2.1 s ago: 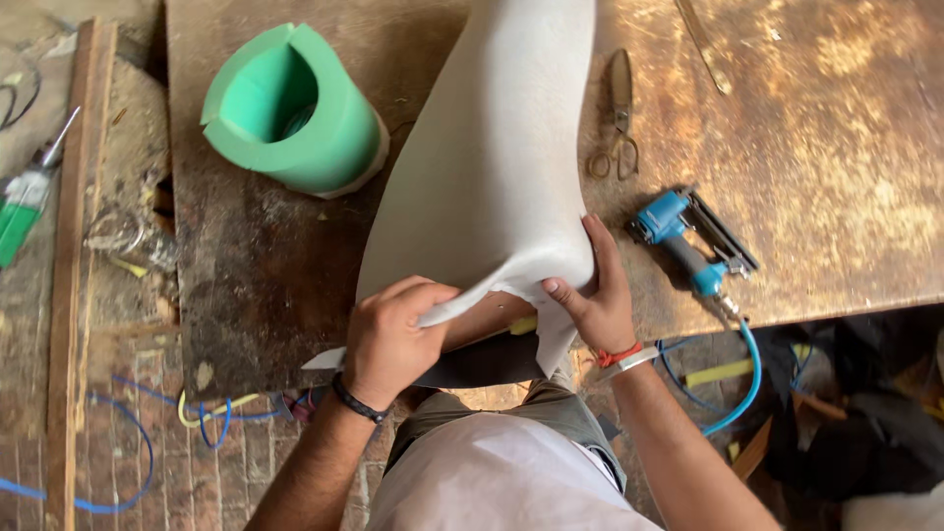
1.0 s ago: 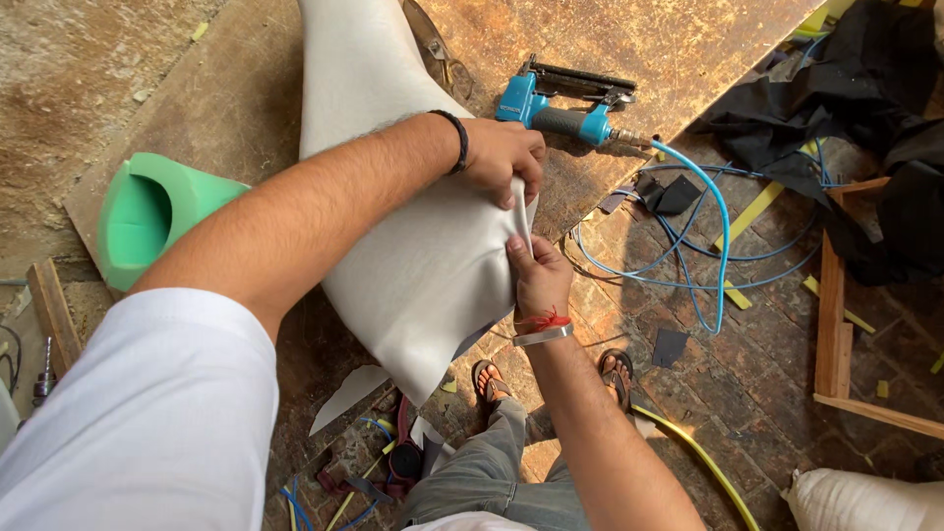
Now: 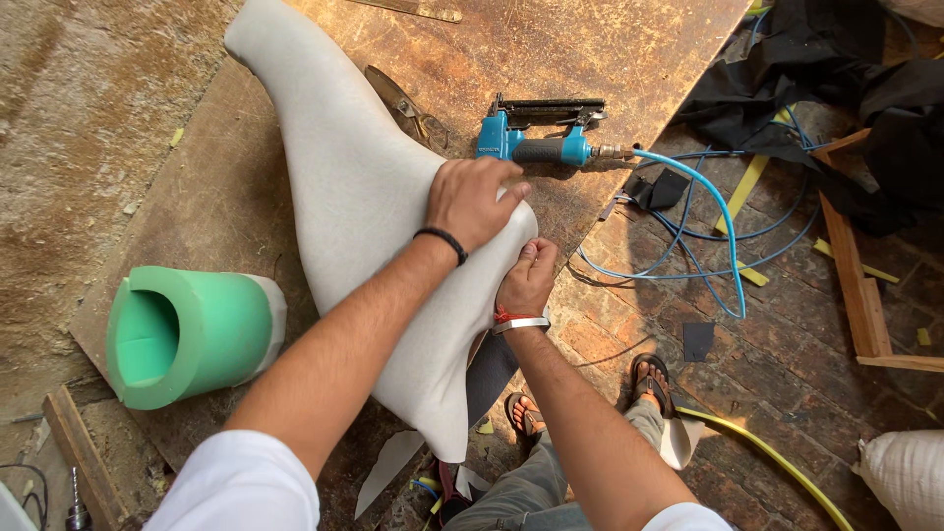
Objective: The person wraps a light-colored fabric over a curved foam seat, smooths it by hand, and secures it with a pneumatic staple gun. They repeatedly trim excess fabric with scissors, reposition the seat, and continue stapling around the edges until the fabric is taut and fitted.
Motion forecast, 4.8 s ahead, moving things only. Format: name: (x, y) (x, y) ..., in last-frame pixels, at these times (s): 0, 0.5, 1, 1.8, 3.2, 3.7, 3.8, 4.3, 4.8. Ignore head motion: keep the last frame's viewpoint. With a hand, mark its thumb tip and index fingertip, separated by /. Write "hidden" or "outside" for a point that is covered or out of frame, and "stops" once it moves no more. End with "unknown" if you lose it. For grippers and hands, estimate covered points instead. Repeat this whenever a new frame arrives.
curved seat covered in light grey fabric: (381, 221) (387, 210) (397, 208) (384, 207) (386, 216) (389, 218) (387, 225) (388, 222) (394, 229)
blue pneumatic staple gun: (538, 137) (538, 137) (538, 137) (538, 137) (543, 278) (544, 268) (539, 267) (527, 285) (521, 297)
left hand: (530, 192)/(523, 173) (514, 258)/(483, 182) (513, 247)/(506, 234) (508, 260)/(471, 188) (476, 253)/(467, 181) (458, 262)/(423, 215) (471, 276)/(442, 225) (469, 290)/(445, 222) (424, 295)/(396, 246)
right hand: (534, 235)/(529, 238) (528, 233)/(523, 235) (516, 251)/(498, 257) (502, 251)/(491, 269) (544, 309)/(545, 293) (542, 296)/(543, 287) (544, 295)/(546, 287) (531, 316)/(537, 309) (523, 330)/(531, 323)

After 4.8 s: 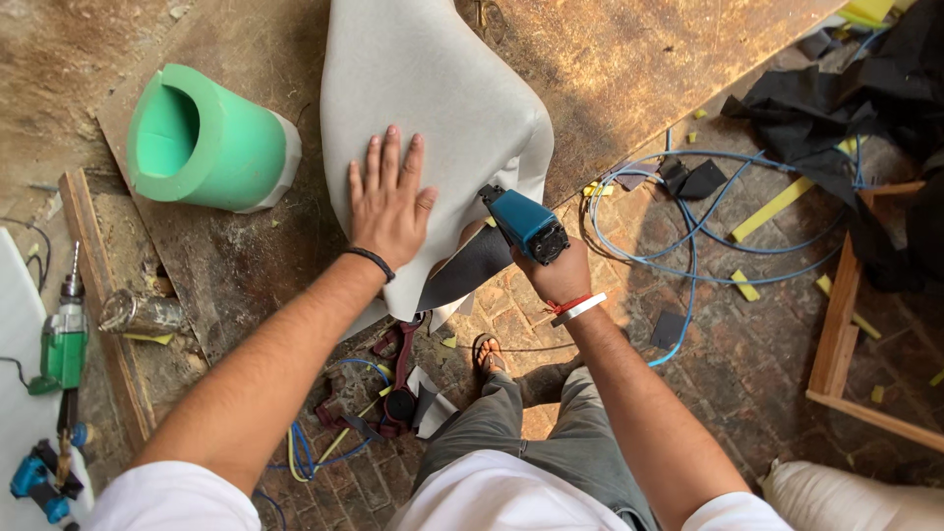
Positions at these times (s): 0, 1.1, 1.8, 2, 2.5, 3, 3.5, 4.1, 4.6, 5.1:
blue pneumatic staple gun: (524, 224) (474, 273) (458, 299) (464, 300) (401, 349) (409, 327) (381, 335) (396, 347) (393, 335) (479, 346)
left hand: (434, 186)/(422, 128) (418, 241)/(406, 182) (398, 263)/(431, 191) (411, 272)/(439, 201) (419, 242)/(446, 221) (426, 240)/(452, 221) (424, 231)/(451, 221) (419, 233)/(442, 226) (395, 219)/(433, 229) (390, 242)/(419, 239)
right hand: (514, 253)/(524, 250) (476, 295)/(489, 290) (456, 323)/(471, 317) (460, 334)/(474, 321) (427, 379)/(415, 318) (432, 351)/(439, 301) (412, 360)/(414, 304) (425, 375)/(426, 316) (424, 352)/(432, 309) (500, 377)/(513, 319)

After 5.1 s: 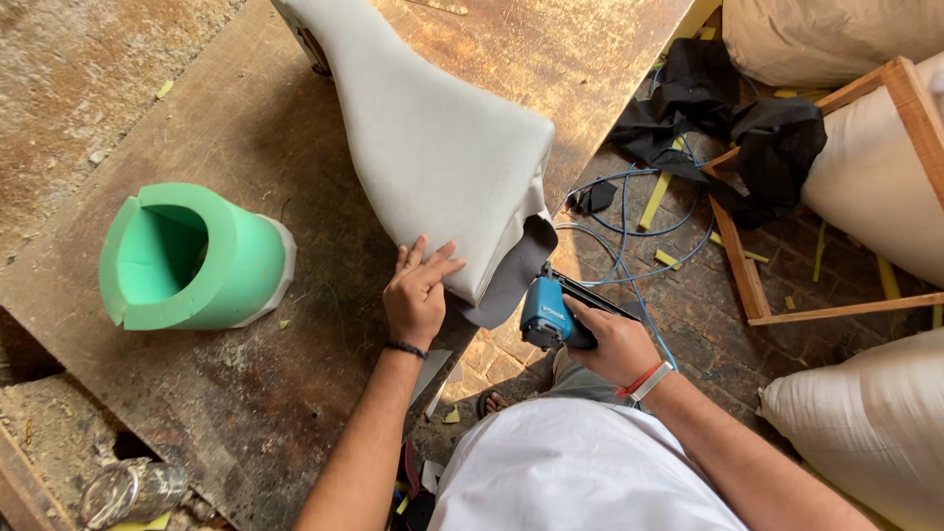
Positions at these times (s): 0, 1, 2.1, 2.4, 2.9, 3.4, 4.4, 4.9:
curved seat covered in light grey fabric: (435, 148) (382, 121) (336, 165) (335, 176) (325, 167) (316, 169) (319, 154) (308, 148)
blue pneumatic staple gun: (561, 313) (522, 85) stops
large brass-handled scissors: hidden (394, 62) (453, 118) (540, 148) (470, 184) (460, 191) (433, 208) (371, 274)
left hand: (433, 272)/(460, 259) (472, 240)/(425, 192) (450, 275)/(453, 273) (429, 248)/(430, 250) (425, 246)/(433, 244) (422, 253)/(431, 249) (433, 248)/(442, 247) (453, 273)/(456, 274)
right hand: (570, 351)/(564, 294) (474, 133)/(462, 152) (456, 133)/(469, 142) (585, 165)/(588, 167) (516, 161)/(521, 162) (511, 175)/(514, 169) (477, 195)/(483, 187) (396, 265)/(418, 235)

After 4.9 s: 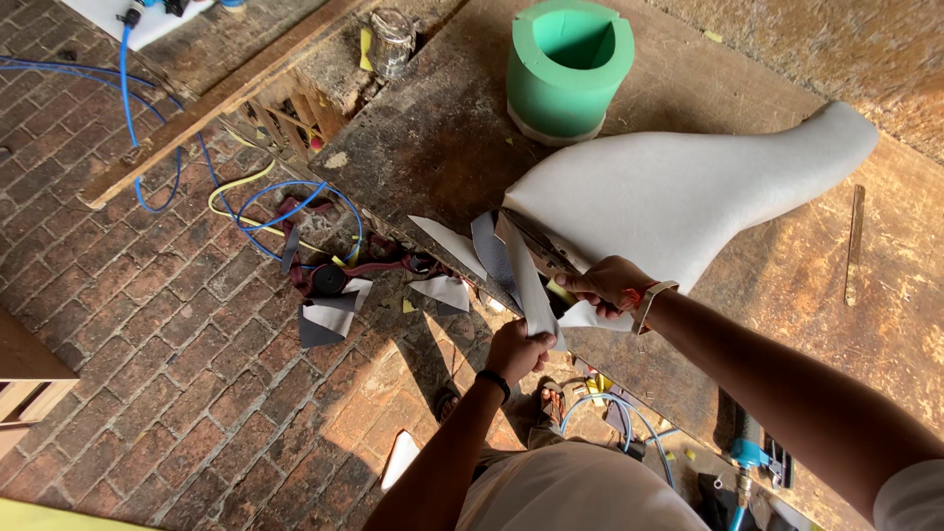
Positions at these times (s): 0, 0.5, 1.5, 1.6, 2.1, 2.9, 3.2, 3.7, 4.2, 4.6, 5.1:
curved seat covered in light grey fabric: (671, 199) (670, 210) (670, 210) (670, 210) (683, 236) (649, 269) (651, 261) (650, 245) (710, 260) (728, 259) (750, 235)
large brass-handled scissors: (553, 258) (524, 260) (477, 218) (473, 207) (430, 180) (426, 161) stops
left hand: (551, 336)/(550, 339) (468, 337)/(466, 338) (489, 242)/(489, 242) (482, 235)/(482, 236) (428, 201)/(419, 204) (457, 230)/(464, 189) (549, 274)/(571, 222) (546, 206)/(543, 192) (575, 311)/(589, 323) (707, 295)/(713, 249) (658, 245)/(643, 218)
right hand: (560, 281)/(589, 302) (525, 288)/(548, 316) (476, 272)/(474, 277) (480, 260)/(477, 256) (588, 211)/(590, 209) (576, 307)/(588, 295) (604, 404)/(626, 412) (603, 356)/(632, 357) (788, 317)/(842, 288) (744, 342)/(786, 341) (756, 296)/(783, 272)

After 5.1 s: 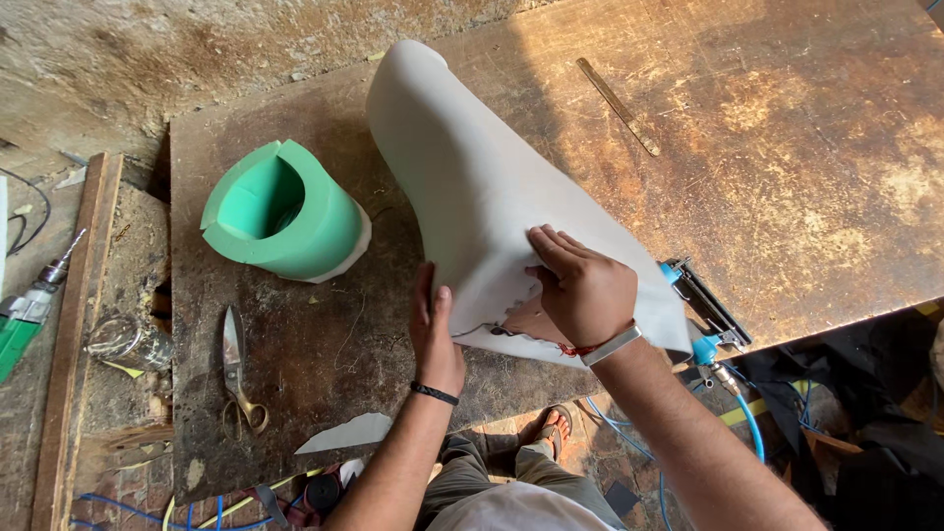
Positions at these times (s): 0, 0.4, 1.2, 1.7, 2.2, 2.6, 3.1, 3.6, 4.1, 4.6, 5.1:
curved seat covered in light grey fabric: (494, 214) (498, 248) (504, 277) (513, 283) (509, 281) (508, 278) (508, 270) (503, 268) (498, 265) stops
blue pneumatic staple gun: (699, 310) (699, 310) (699, 310) (699, 310) (699, 310) (699, 310) (687, 315) (661, 383) (517, 435) (528, 431) (685, 318)
left hand: (445, 290)/(425, 263) (483, 376)/(451, 303) (507, 386)/(533, 355) (483, 411)/(526, 393) (495, 412)/(514, 341) (495, 403)/(511, 329) (481, 383)/(494, 305) (477, 374)/(492, 298) (486, 369)/(504, 300) (486, 368)/(507, 298) (497, 372)/(489, 288)
right hand: (537, 265)/(532, 234) (506, 357)/(485, 340) (552, 410)/(540, 416) (551, 389)/(519, 390) (540, 388)/(516, 387) (535, 374)/(507, 399) (649, 331)/(672, 318) (637, 400)/(657, 392) (503, 461)/(516, 408) (526, 457)/(530, 408) (661, 337)/(674, 283)

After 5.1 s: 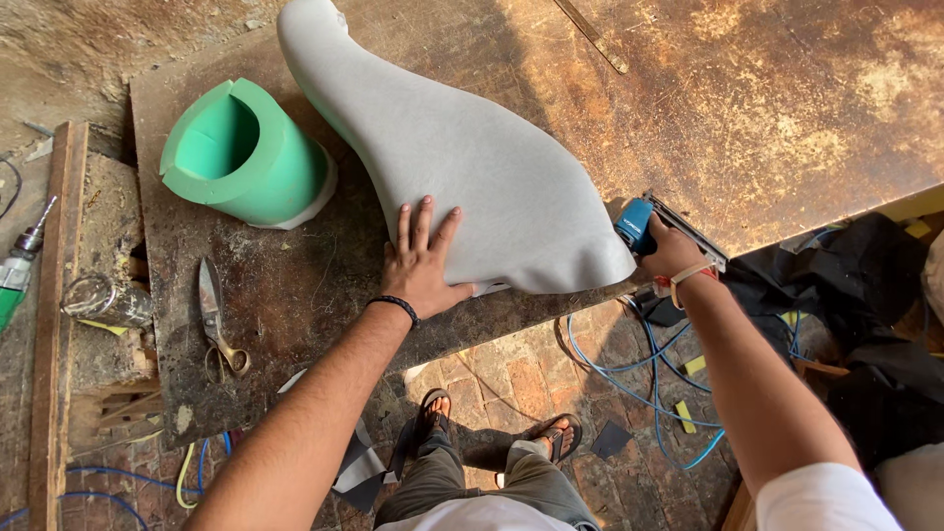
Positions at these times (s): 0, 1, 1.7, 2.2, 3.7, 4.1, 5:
curved seat covered in light grey fabric: (457, 177) (467, 194) (460, 178) (463, 176) (466, 179) (468, 181) (461, 170)
blue pneumatic staple gun: (656, 233) (668, 228) (668, 228) (662, 218) (525, 334) (508, 339) (611, 341)
left hand: (467, 296)/(453, 211) (531, 305)/(537, 235) (539, 273)/(554, 198) (533, 266)/(545, 192) (530, 233)/(543, 192) (526, 237)/(542, 190) (596, 224)/(607, 197)
right hand: (635, 256)/(646, 201) (618, 274)/(599, 272) (598, 242)/(590, 239) (648, 257)/(658, 214) (521, 359)/(519, 333) (503, 367)/(505, 330) (593, 369)/(598, 342)

